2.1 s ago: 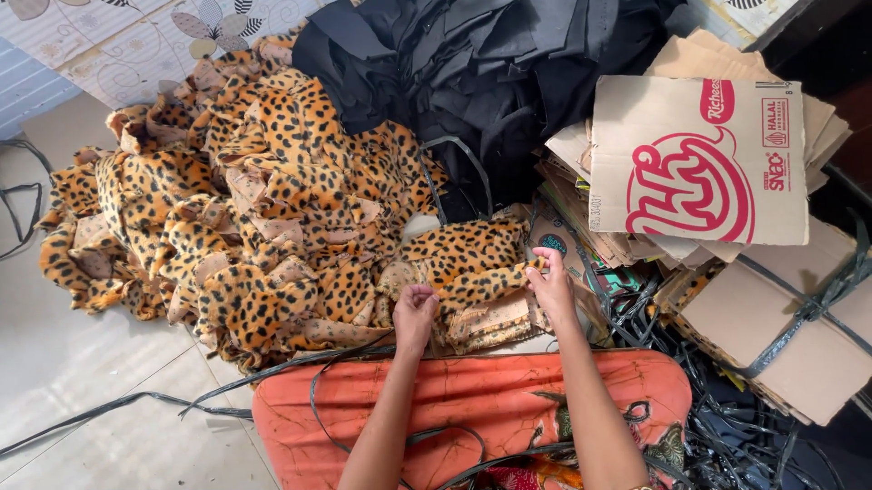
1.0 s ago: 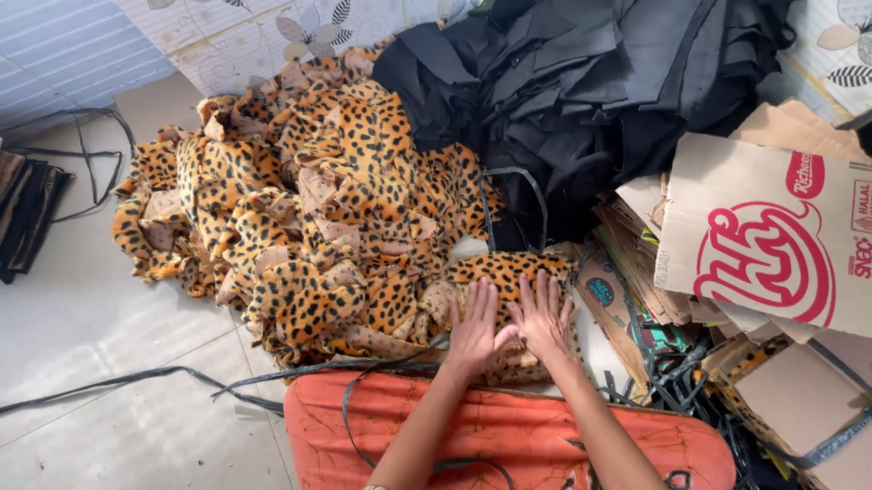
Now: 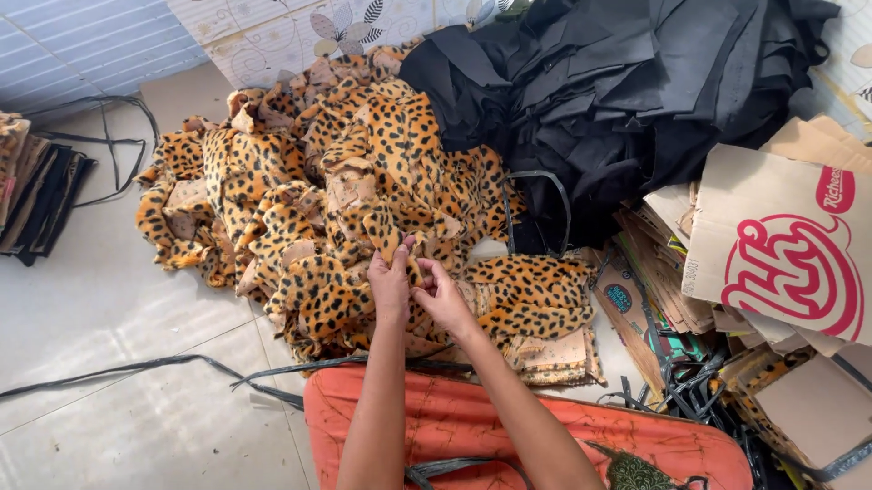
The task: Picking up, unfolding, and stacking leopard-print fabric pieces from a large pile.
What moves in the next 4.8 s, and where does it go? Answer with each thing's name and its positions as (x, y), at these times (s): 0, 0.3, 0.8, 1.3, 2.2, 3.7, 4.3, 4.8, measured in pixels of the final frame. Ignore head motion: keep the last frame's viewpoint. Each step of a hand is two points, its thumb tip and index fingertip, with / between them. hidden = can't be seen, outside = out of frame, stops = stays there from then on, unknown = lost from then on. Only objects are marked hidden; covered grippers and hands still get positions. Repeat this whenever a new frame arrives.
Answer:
leopard-print fabric piece: (388, 240) (403, 256) (469, 292) (485, 266) (430, 249) (568, 344) (545, 341) (563, 356)
left hand: (402, 246)/(402, 236) (421, 279)/(410, 244) (464, 301)/(468, 293) (443, 284)/(472, 307) (420, 272)/(448, 282) (548, 354)/(531, 303) (541, 357)/(520, 302) (424, 282)/(439, 293)
right hand: (412, 291)/(415, 263) (428, 240)/(420, 238) (466, 287)/(472, 287) (481, 262)/(484, 249) (424, 252)/(433, 244) (576, 328)/(584, 302) (530, 332)/(539, 296) (455, 281)/(454, 268)

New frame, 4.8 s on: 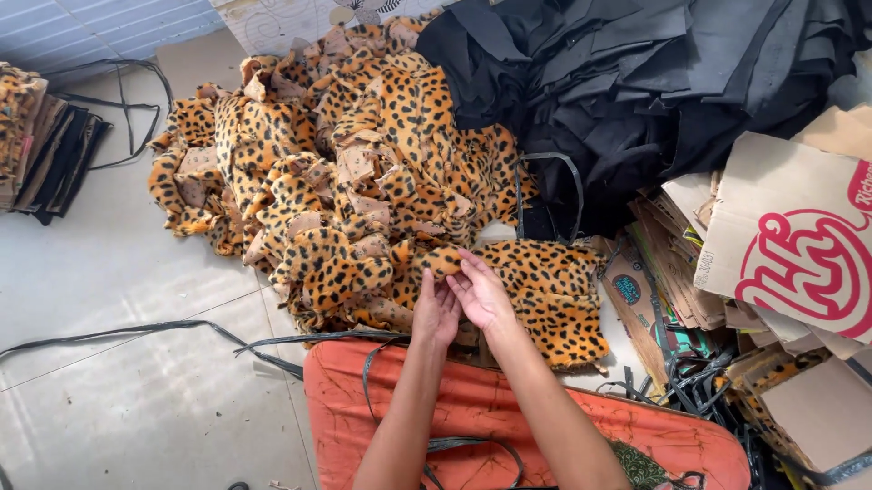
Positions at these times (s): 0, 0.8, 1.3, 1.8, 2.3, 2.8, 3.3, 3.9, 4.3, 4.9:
leopard-print fabric piece: (439, 263) (430, 264) (427, 225) (439, 215) (502, 275) (530, 338) (514, 322) (523, 312) (521, 310) (537, 307)
left hand: (428, 260)/(443, 272) (399, 262)/(392, 239) (417, 237)/(422, 229) (420, 223)/(412, 218) (463, 265)/(461, 251) (493, 348)/(486, 338) (508, 280)/(513, 270) (509, 276)/(516, 260) (504, 279)/(517, 266) (531, 289)/(528, 255)
right hand: (460, 261)/(459, 248) (457, 268)/(450, 248) (423, 213)/(417, 189) (442, 188)/(437, 187) (533, 254)/(527, 248) (564, 318)/(560, 312) (523, 364)/(525, 347) (540, 351)/(550, 345) (517, 305)/(523, 294) (554, 291)/(557, 276)

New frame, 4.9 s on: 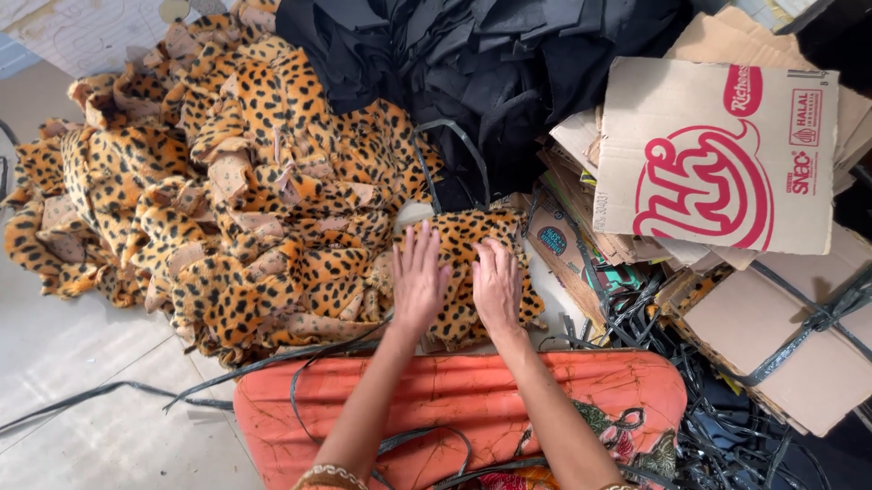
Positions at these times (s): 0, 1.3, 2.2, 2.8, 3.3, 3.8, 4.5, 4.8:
cardboard sheet with red logo: (715, 155) (671, 153) (570, 221) (471, 280) stops
leopard-print fabric piece: (456, 283) (506, 294) hidden hidden hidden hidden hidden hidden
left hand: (449, 265)/(437, 232) (687, 166)/(647, 135) (569, 246)/(535, 212) (451, 304)/(422, 278) (451, 304)/(421, 278) (412, 291)/(382, 275) (273, 283)/(265, 269) (252, 266)/(240, 258)
right hand: (476, 261)/(477, 244) (786, 169)/(790, 149) (723, 250)/(735, 217) (522, 286)/(526, 260) (476, 307)/(460, 258) (448, 287)/(442, 251) (251, 234)/(227, 189) (281, 232)/(267, 214)

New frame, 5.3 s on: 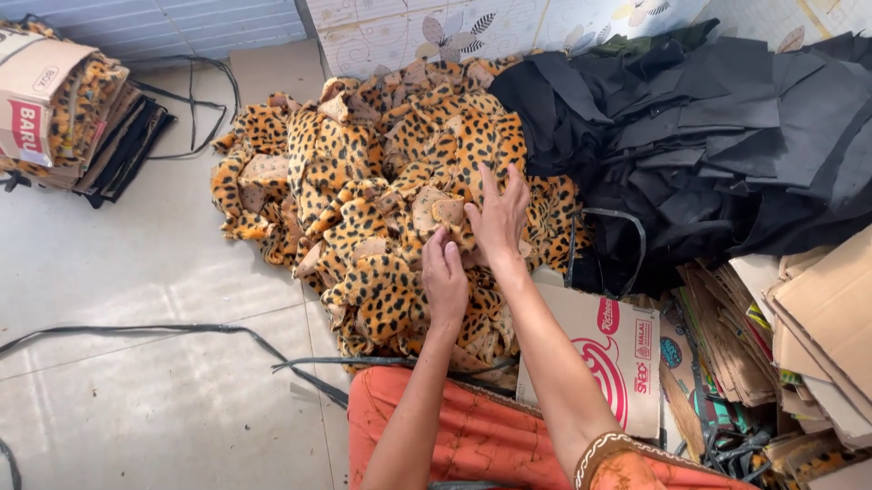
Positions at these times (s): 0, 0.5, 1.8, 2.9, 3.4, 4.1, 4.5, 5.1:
leopard-print strip with dangling tail: hidden hidden (520, 239) (642, 347) (656, 360) (646, 316) (655, 315) (647, 326)
left hand: (449, 244)/(443, 228) (440, 218)/(437, 217) (481, 257)/(471, 234) (578, 333)/(573, 328) (600, 337)/(598, 333) (577, 294)/(566, 278) (578, 298)/(570, 275) (511, 277)/(522, 272)
right hand: (469, 204)/(483, 167) (456, 207)/(459, 170) (538, 230)/(527, 222) (651, 333)/(661, 306) (650, 355)/(649, 325) (649, 313)/(654, 312) (654, 320)/(682, 309) (521, 252)/(524, 247)

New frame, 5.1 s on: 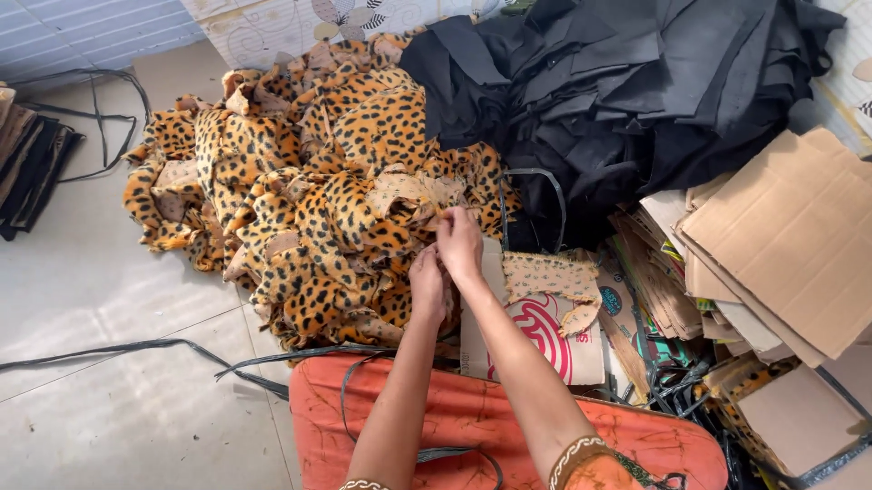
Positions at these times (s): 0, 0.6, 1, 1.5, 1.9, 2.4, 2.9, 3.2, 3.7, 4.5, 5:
small leopard-print piece with pale backing: (431, 231) (468, 277) (509, 302) (552, 303) (538, 299) (554, 300) stops
wide leopard-print piece with pale backing: hidden hidden hidden hidden hidden (418, 219) (462, 235) (537, 291) (535, 326) (487, 317) (481, 314)
left hand: (433, 248)/(446, 242) (451, 247)/(450, 236) (494, 271)/(492, 262) (518, 317)/(507, 297) (507, 295)/(508, 292) (435, 255)/(438, 253) (455, 238)/(453, 235) (515, 292)/(463, 249) (521, 336)/(517, 324) (482, 356)/(465, 359) (465, 359)/(447, 358)
right hand: (442, 222)/(445, 216) (476, 296)/(473, 294) (513, 316)/(520, 297) (576, 302)/(578, 293) (554, 285)/(563, 272) (429, 222)/(430, 217) (482, 230)/(482, 225) (533, 269)/(526, 267) (578, 308)/(572, 285) (467, 250)/(466, 244) (479, 235)/(472, 226)

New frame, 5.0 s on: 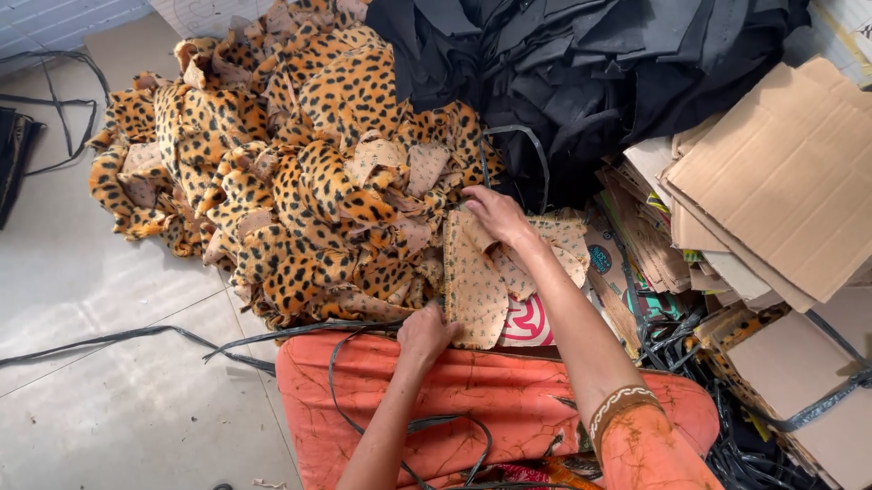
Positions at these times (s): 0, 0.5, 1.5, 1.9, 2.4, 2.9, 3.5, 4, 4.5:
ragged leopard-print piece with pale backing: hidden hidden hidden (364, 180) (364, 180) (374, 183) (417, 223) (432, 241) (522, 293)
left hand: (460, 328)/(442, 327) (495, 242)/(497, 229) (481, 367)/(474, 351) (440, 282)/(443, 280) (355, 218)/(353, 198) (381, 215)/(387, 212) (400, 216)/(393, 217) (413, 255)/(410, 245) (492, 286)/(482, 287)
right hand: (467, 201)/(461, 192) (533, 261)/(542, 247) (478, 302)/(471, 293) (401, 223)/(399, 208) (361, 236)/(353, 225) (392, 182)/(403, 164) (463, 204)/(460, 192) (469, 214)/(469, 209) (568, 297)/(565, 274)

